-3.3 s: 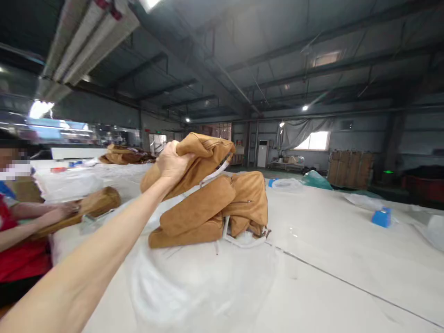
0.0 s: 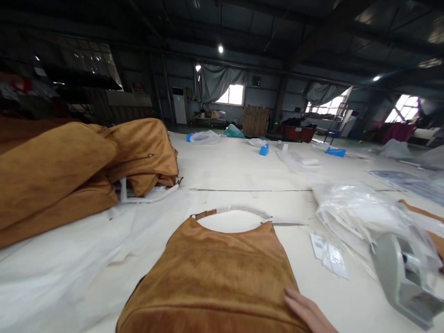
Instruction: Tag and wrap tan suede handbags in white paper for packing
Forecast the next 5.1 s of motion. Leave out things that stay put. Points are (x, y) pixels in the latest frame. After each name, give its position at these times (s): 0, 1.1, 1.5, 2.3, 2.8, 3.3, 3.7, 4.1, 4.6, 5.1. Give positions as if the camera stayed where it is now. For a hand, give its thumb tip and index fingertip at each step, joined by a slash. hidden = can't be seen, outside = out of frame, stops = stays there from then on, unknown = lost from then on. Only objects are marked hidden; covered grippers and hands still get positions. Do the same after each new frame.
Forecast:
tan suede handbag: hidden (246, 294) (246, 294) (219, 277) (212, 289) (208, 303) (206, 304) (209, 274) (222, 267) (226, 273)
barcode hang tag in clear sleeve: hidden hidden hidden hidden (336, 254) (335, 255) (336, 256) (337, 256) (351, 256) (351, 264)

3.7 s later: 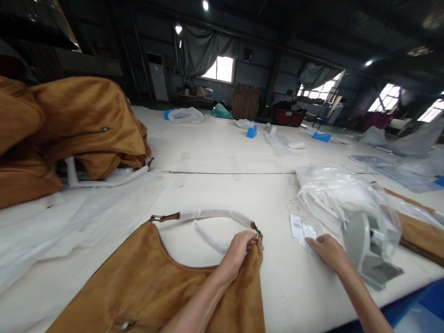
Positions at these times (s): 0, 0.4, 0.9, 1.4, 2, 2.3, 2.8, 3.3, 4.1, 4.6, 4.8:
tan suede handbag: (166, 298) (173, 265) (191, 256) (195, 261) (184, 260) (177, 262) (171, 271) (169, 283) stops
barcode hang tag in clear sleeve: (310, 235) (311, 236) (324, 235) (322, 242) (318, 237) (335, 227) (333, 218) (295, 240) (300, 260) (281, 273) (280, 273)
left hand: (254, 234)/(261, 241) (254, 230)/(260, 238) (256, 228)/(259, 237) (256, 229)/(258, 236) (254, 229)/(255, 238) (251, 226)/(251, 226) (257, 230)/(255, 219) (262, 235)/(263, 220) (249, 225)/(250, 232) (266, 240)/(264, 249) (265, 239)/(263, 246)
right hand: (307, 237)/(315, 243) (310, 236)/(319, 241) (329, 230)/(329, 227) (327, 238)/(325, 240) (319, 240)/(321, 241) (337, 224)/(340, 226) (320, 206)/(329, 212) (282, 232)/(286, 236) (291, 255)/(297, 264) (270, 250)/(260, 243) (265, 250)/(259, 251)

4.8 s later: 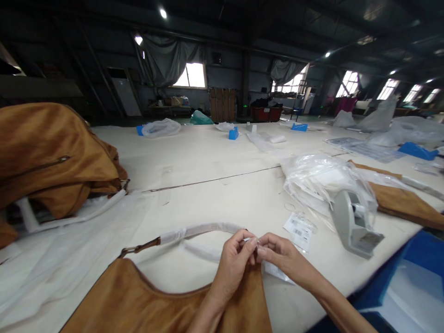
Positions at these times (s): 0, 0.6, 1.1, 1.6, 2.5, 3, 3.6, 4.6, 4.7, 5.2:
tan suede handbag: (166, 312) (168, 309) (169, 306) (168, 301) (171, 300) (175, 296) (181, 290) (188, 284) (187, 285) (183, 287)
barcode hang tag in clear sleeve: (277, 270) (298, 278) hidden hidden (284, 269) (283, 272) (282, 271) (268, 257) stops
left hand: (258, 240)/(258, 248) (257, 246)/(249, 244) (248, 245)/(250, 236) (247, 244)/(248, 235) (246, 245)/(247, 234) (249, 241)/(241, 231) (249, 232)/(253, 237) (249, 212)/(248, 218) (248, 212)/(247, 217) (259, 226)/(258, 229)
right hand: (260, 251)/(255, 253) (275, 249)/(280, 258) (272, 249)/(273, 255) (257, 241)/(258, 248) (254, 240)/(250, 243) (255, 236)/(260, 242) (256, 234)/(260, 241) (257, 227)/(256, 233) stops

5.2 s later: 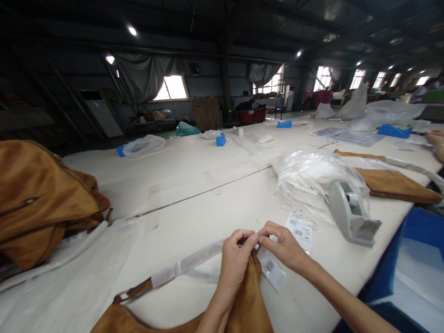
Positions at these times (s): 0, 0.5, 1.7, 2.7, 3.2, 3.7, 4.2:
tan suede handbag: (180, 327) (179, 332) outside stops
barcode hang tag in clear sleeve: (272, 269) (270, 268) (289, 250) (256, 247) (248, 240) (271, 263) (282, 269)
left hand: (257, 236)/(257, 239) (251, 233)/(252, 241) (241, 232)/(242, 227) (255, 241)/(257, 227) (244, 235)/(242, 230) (259, 262)/(268, 248) (295, 302)/(305, 285)
right hand: (258, 237)/(258, 245) (263, 234)/(263, 241) (280, 249)/(279, 251) (254, 242)/(256, 245) (270, 236)/(273, 245) (268, 267)/(271, 232) (278, 278)/(275, 257)

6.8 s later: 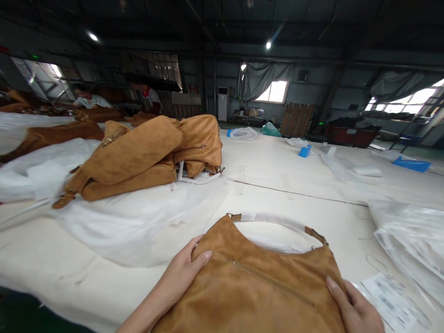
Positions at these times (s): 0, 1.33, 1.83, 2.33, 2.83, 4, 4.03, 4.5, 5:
tan suede handbag: (253, 291) (256, 213) (254, 212) (251, 212) (250, 242) (248, 260) (247, 258) (248, 240) (249, 225)
white wrapping paper sheet: hidden hidden hidden outside (380, 307) (305, 320) (304, 322) (381, 313) (329, 285)
left hand: (211, 249)/(209, 234) (310, 251)/(305, 241) unknown

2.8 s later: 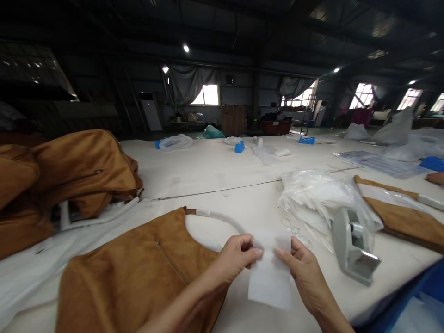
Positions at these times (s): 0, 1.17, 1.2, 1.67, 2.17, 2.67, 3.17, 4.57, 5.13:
tan suede handbag: (142, 282) (136, 309) (135, 307) (139, 282) (146, 260) (149, 258) (146, 268) (134, 297) (135, 303)
white wrapping paper sheet: (271, 271) (236, 317) (236, 319) (282, 270) (249, 270) (244, 264) (242, 251) (246, 268) (246, 275)
left hand: (266, 253)/(261, 256) (242, 246)/(242, 254) (243, 247)/(242, 254) (243, 257)/(240, 256) (236, 248)/(240, 244) (234, 248)/(231, 233) (235, 248)/(215, 233) (243, 264)/(247, 264) (246, 274)/(245, 273)
right hand: (276, 250)/(271, 244) (254, 324)/(238, 307) (252, 326)/(236, 311) (283, 269)/(281, 264) (237, 253)/(236, 250) (228, 246)/(234, 249) (235, 241)/(238, 243) (243, 249)/(245, 253) (242, 261)/(238, 249)

